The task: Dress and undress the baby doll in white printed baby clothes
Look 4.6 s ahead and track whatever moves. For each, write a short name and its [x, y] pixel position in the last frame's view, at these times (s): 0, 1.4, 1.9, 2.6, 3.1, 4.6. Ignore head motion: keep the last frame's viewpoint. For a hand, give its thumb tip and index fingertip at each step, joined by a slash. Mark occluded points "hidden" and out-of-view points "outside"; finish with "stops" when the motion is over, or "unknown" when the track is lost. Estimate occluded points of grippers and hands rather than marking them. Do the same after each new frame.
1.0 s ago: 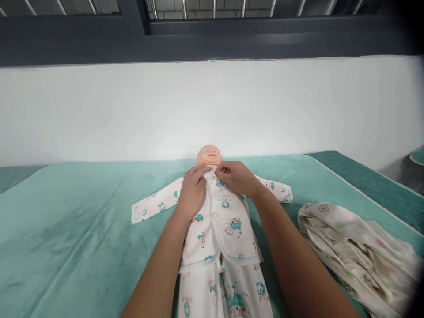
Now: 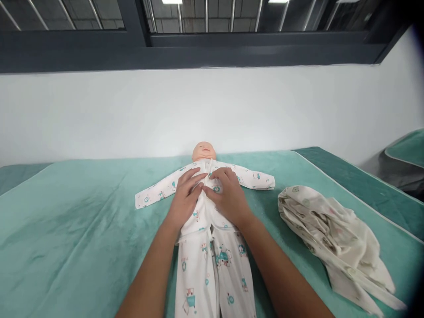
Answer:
white baby top with teal prints: [207, 200] [205, 196] [207, 197] [209, 197] [209, 197] [178, 209]
left hand: [202, 183]/[208, 174] [207, 197]/[211, 197] [209, 195]/[213, 196] [209, 192]/[212, 196] [206, 189]/[209, 193] [182, 176]/[187, 168]
right hand: [207, 187]/[211, 180] [208, 204]/[216, 206] [216, 196]/[215, 201] [217, 199]/[217, 201] [217, 192]/[217, 192] [226, 170]/[219, 164]

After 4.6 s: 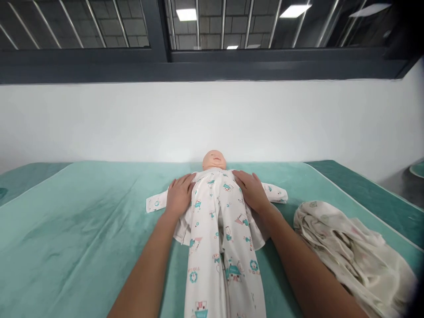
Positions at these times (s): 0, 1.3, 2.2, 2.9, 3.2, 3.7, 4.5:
baby doll with white body: [216, 193] [220, 189] [226, 188] [219, 189] [219, 189] [213, 183] [203, 182]
white baby top with teal prints: [189, 216] [182, 211] [187, 209] [183, 212] [259, 214] [261, 205] [255, 204]
left hand: [194, 183]/[198, 175] [172, 186]/[176, 180] [171, 190]/[170, 177] [173, 191]/[173, 179] [207, 183]/[214, 174] [244, 184]/[243, 183] [230, 176]/[237, 170]
right hand: [238, 179]/[230, 173] [192, 189]/[194, 177] [194, 177]/[192, 175] [240, 183]/[239, 173] [248, 186]/[241, 175] [255, 180]/[251, 173] [264, 181]/[256, 179]

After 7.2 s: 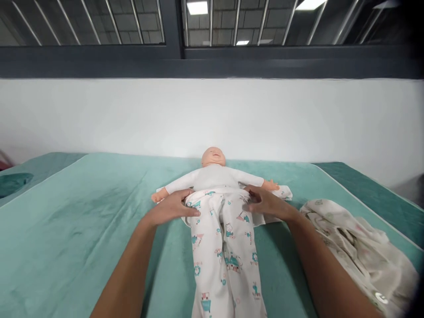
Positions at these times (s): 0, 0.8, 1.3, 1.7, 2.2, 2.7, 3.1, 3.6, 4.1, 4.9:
white baby pants with teal prints: [224, 249] [228, 277] [229, 292] [229, 293] outside outside outside hidden hidden hidden
left hand: [201, 211]/[198, 203] [198, 221]/[197, 222] [204, 244]/[194, 240] [197, 243]/[194, 237] [205, 275]/[196, 281] outside/[217, 292] outside unknown
right hand: [243, 208]/[243, 201] [251, 218]/[252, 217] [247, 254]/[259, 247] [251, 244]/[260, 252] [250, 283]/[259, 284] outside/[248, 289] outside unknown

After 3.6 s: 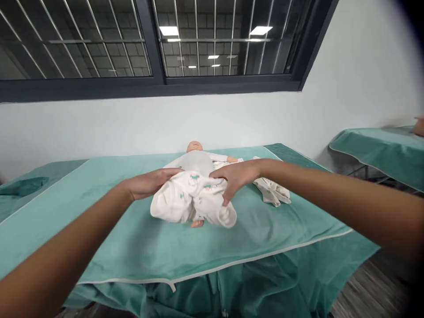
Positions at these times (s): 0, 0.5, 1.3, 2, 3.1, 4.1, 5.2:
baby doll with white body: [197, 163] [197, 163] [197, 163] [197, 163] [190, 163] [142, 165] [142, 165]
white baby top with teal prints: [225, 168] [225, 168] [225, 168] [225, 168] [225, 168] [204, 175] [204, 176]
white baby pants with teal prints: [193, 196] [186, 177] [164, 183] [156, 206] [162, 206] [166, 199] [200, 163]
left hand: [174, 176]/[191, 178] [174, 141]/[166, 133] [137, 156]/[127, 148] [158, 179]/[149, 177] [179, 163]/[185, 165] [168, 201]/[165, 188] [197, 169]/[194, 158]
right hand: [224, 208]/[211, 194] [181, 134]/[195, 138] [159, 153]/[161, 158] [181, 179]/[177, 174] [186, 147]/[189, 149] [194, 159]/[200, 163] unknown

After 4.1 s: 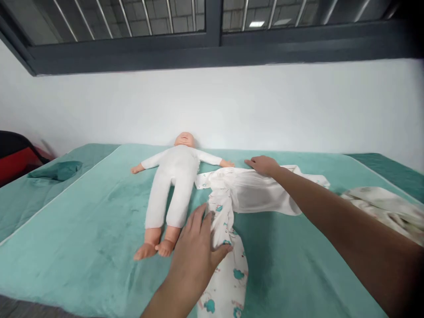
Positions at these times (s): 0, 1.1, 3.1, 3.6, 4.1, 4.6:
white baby top with teal prints: [262, 190] [316, 245] hidden hidden hidden hidden
white baby pants with teal prints: [225, 247] [370, 235] hidden hidden hidden hidden
cream baby top with faint prints: [391, 210] [391, 210] [391, 210] [381, 225] outside [296, 199]
cream baby pants with faint prints: [368, 196] [368, 196] [368, 196] [375, 192] outside [364, 230]
left hand: [220, 238]/[215, 212] [301, 211]/[297, 188] unknown

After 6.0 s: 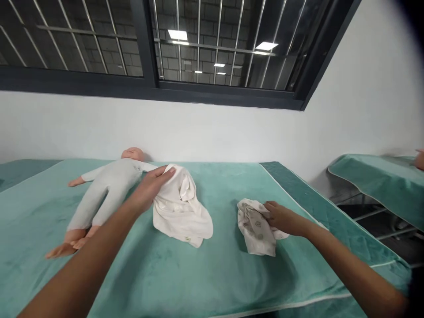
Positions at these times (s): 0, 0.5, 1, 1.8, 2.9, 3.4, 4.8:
cream baby top with faint prints: [181, 210] [176, 222] [176, 194] [185, 209] [193, 213] [191, 211] [186, 205]
cream baby pants with faint prints: [258, 227] [253, 238] [253, 238] [253, 238] [280, 239] stops
left hand: [176, 173]/[177, 174] [178, 177]/[174, 176] [137, 170]/[153, 162] [154, 181]/[153, 181] [188, 195]/[185, 188] [187, 190]/[184, 183] [219, 223]/[213, 204]
right hand: [262, 218]/[257, 208] [186, 172]/[189, 173] [207, 172]/[203, 170] [213, 181]/[215, 184] [255, 207]/[255, 200] [242, 198]/[241, 195] [229, 219]/[222, 216]

